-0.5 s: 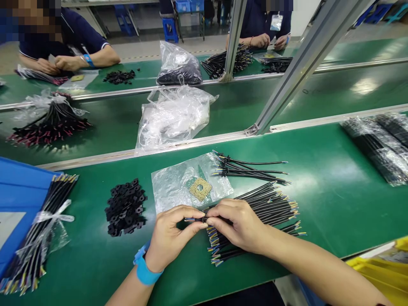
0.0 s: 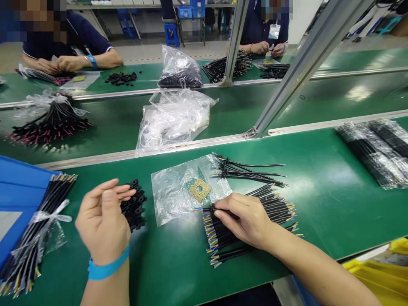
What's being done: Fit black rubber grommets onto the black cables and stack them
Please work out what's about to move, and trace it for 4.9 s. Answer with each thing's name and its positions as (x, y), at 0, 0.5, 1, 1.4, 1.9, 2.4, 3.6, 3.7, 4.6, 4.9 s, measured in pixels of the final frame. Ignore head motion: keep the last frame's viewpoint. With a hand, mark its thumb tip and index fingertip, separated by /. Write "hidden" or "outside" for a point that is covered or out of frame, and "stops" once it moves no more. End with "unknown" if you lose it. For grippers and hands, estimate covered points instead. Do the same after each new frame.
black cable with coloured wire ends: (205, 209) (206, 209) (265, 177) (242, 185) (217, 195) (215, 193) (202, 206) (203, 206) (205, 212) (207, 220)
black rubber grommet: (212, 208) (215, 209) (231, 171) hidden hidden hidden hidden hidden hidden hidden
black rubber grommet: hidden hidden hidden hidden hidden (157, 194) (182, 206) (183, 205) (195, 211) (201, 221)
left hand: (114, 186)/(118, 181) (87, 188)/(92, 178) (139, 192)/(138, 189) (140, 198)/(141, 197) (150, 195)/(151, 190) (159, 197)/(159, 190) (183, 207)/(186, 197) (185, 207)/(187, 196) (200, 216)/(195, 208) (202, 224)/(199, 219)
right hand: (217, 211)/(216, 210) (221, 212)/(217, 211) (237, 174)/(232, 168) (224, 219)/(223, 215) (222, 196)/(221, 196) (223, 194)/(219, 194) (215, 210)/(207, 204) (217, 209)/(207, 203) (219, 219)/(213, 212) (214, 221)/(210, 217)

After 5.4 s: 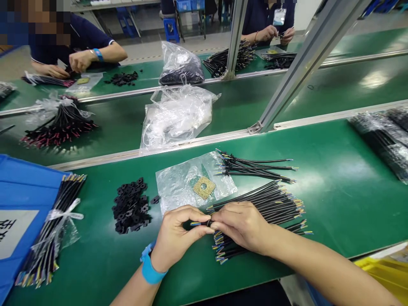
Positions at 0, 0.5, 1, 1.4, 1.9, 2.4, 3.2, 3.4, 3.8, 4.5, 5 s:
black cable with coloured wire ends: (205, 224) (224, 199) hidden hidden hidden hidden hidden hidden hidden hidden hidden
black cable with coloured wire ends: hidden hidden hidden hidden hidden hidden (217, 191) (216, 188) (210, 194) (207, 208) (209, 221)
black rubber grommet: (210, 224) (221, 200) hidden hidden hidden hidden hidden hidden hidden hidden hidden
black rubber grommet: (155, 200) (155, 200) (156, 199) (163, 191) (169, 190) (171, 191) (180, 193) (181, 193) (188, 195) (198, 206) (205, 222)
left hand: (215, 227)/(210, 222) (145, 194)/(142, 184) (155, 200)/(156, 197) (164, 196)/(163, 186) (172, 195)/(168, 184) (174, 196)/(171, 184) (182, 198)/(180, 186) (182, 198)/(181, 187) (189, 197)/(190, 188) (204, 211)/(203, 200) (213, 229)/(211, 215)
right hand: (213, 226)/(212, 224) (227, 201)/(226, 197) (227, 203)/(224, 199) (227, 205)/(224, 203) (228, 205)/(225, 204) (225, 202)/(224, 202) (224, 190)/(218, 192) (225, 189)/(218, 189) (224, 195)/(214, 193) (223, 214)/(211, 208) (214, 221)/(212, 221)

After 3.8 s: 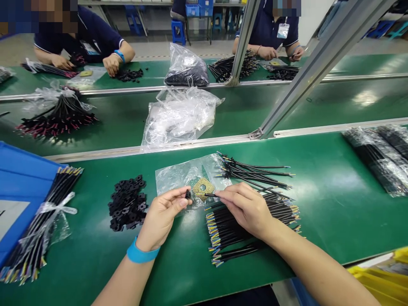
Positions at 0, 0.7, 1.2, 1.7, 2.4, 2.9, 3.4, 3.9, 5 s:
black cable with coloured wire ends: (211, 195) (207, 208) (209, 222) (208, 218) (241, 181) hidden hidden hidden hidden
black cable with coloured wire ends: hidden hidden hidden hidden hidden hidden (219, 203) (215, 193) (208, 196)
black rubber grommet: (188, 195) (198, 207) (204, 223) (212, 218) (230, 178) hidden hidden hidden hidden
black rubber grommet: hidden hidden hidden hidden hidden hidden (177, 190) hidden (192, 195)
left hand: (190, 197)/(190, 188) (203, 212)/(202, 201) (212, 229)/(211, 215) (202, 237)/(201, 194) (116, 179)/(115, 173) (139, 185)/(140, 184) (178, 198)/(175, 186) (181, 195)/(186, 190) (188, 196)/(194, 188)
right hand: (224, 197)/(215, 194) (223, 215)/(211, 209) (214, 222)/(212, 222) (216, 218)/(213, 217) (239, 183)/(233, 179) (227, 204)/(224, 201) (224, 202)/(224, 202) (223, 193)/(217, 194) (226, 196)/(211, 195)

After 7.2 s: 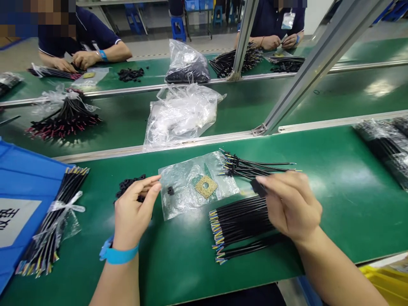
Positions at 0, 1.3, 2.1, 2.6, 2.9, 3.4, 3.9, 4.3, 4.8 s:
black cable with coloured wire ends: hidden (222, 212) (215, 188) (208, 198) (207, 199) (211, 210) (211, 218) (210, 213) (241, 177)
black rubber grommet: (170, 190) (170, 185) (184, 190) (191, 196) (193, 196) (203, 210) (210, 218) (215, 213) (231, 174)
left hand: (162, 186)/(161, 177) (173, 186)/(170, 180) (188, 193)/(183, 188) (195, 198)/(190, 194) (197, 202)/(192, 195) (205, 214)/(202, 207) (213, 221)/(208, 216) (185, 210)/(181, 185) (144, 183)/(141, 179)
right hand: (265, 187)/(253, 179) (228, 213)/(228, 213) (228, 192)/(219, 187) (226, 201)/(213, 197) (226, 207)/(214, 199) (220, 212)/(216, 209) (216, 218)/(215, 220) (220, 215)/(218, 213) (238, 183)/(234, 177)

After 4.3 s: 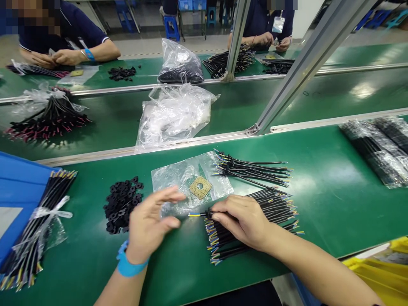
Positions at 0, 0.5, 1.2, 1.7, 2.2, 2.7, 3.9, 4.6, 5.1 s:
black cable with coloured wire ends: (204, 214) (235, 177) hidden hidden hidden hidden hidden hidden hidden
black cable with coloured wire ends: hidden hidden hidden hidden hidden (209, 190) (204, 195) (207, 212) (199, 223)
black rubber grommet: (209, 214) (225, 175) hidden hidden hidden hidden hidden hidden hidden
black rubber grommet: hidden hidden hidden (174, 204) (175, 203) (181, 196) (187, 198) (200, 213) (204, 223)
left hand: (178, 212)/(174, 187) (137, 185)/(134, 181) (177, 199)/(178, 196) (171, 205)/(177, 204) (175, 206)/(176, 198) (181, 201)/(180, 191) (188, 200)/(189, 191) (203, 219)/(201, 208) (209, 228)/(207, 219)
right hand: (214, 215)/(212, 214) (232, 183)/(229, 177) (226, 208)/(223, 208) (221, 207)/(220, 207) (222, 211)/(220, 209) (219, 190)/(211, 191) (220, 198)/(209, 195) (216, 212)/(208, 210) (208, 222)/(208, 225)

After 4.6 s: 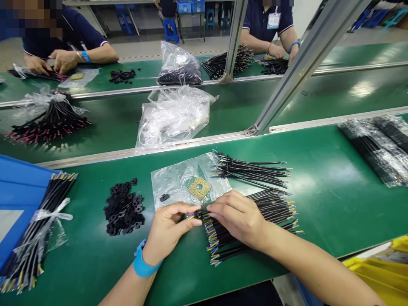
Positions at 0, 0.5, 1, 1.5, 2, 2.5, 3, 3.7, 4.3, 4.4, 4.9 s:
black cable with coloured wire ends: (205, 212) (198, 224) (233, 196) hidden hidden hidden hidden hidden hidden hidden hidden
black cable with coloured wire ends: hidden hidden hidden hidden hidden (216, 199) (209, 191) (203, 198) (200, 204) (202, 206) (206, 214)
black rubber grommet: (198, 214) (203, 224) (228, 195) hidden hidden hidden hidden hidden hidden hidden hidden
black rubber grommet: (164, 197) (164, 197) (164, 197) (166, 198) (165, 192) (166, 192) (170, 193) (187, 196) (193, 203) (196, 206) (202, 214)
left hand: (202, 220)/(199, 209) (207, 229)/(206, 220) (137, 189)/(137, 177) (167, 198)/(167, 196) (167, 195)/(167, 190) (168, 195)/(168, 190) (173, 196)/(171, 192) (190, 197)/(186, 195) (194, 205)/(189, 200) (197, 209)/(193, 203) (200, 216)/(198, 212)
right hand: (214, 213)/(207, 211) (207, 223)/(206, 226) (233, 195)/(226, 193) (225, 208)/(225, 206) (222, 220)/(222, 220) (218, 201)/(215, 200) (218, 194)/(210, 192) (213, 200)/(203, 197) (213, 207)/(203, 205) (212, 209)/(203, 207) (208, 215)/(207, 215)

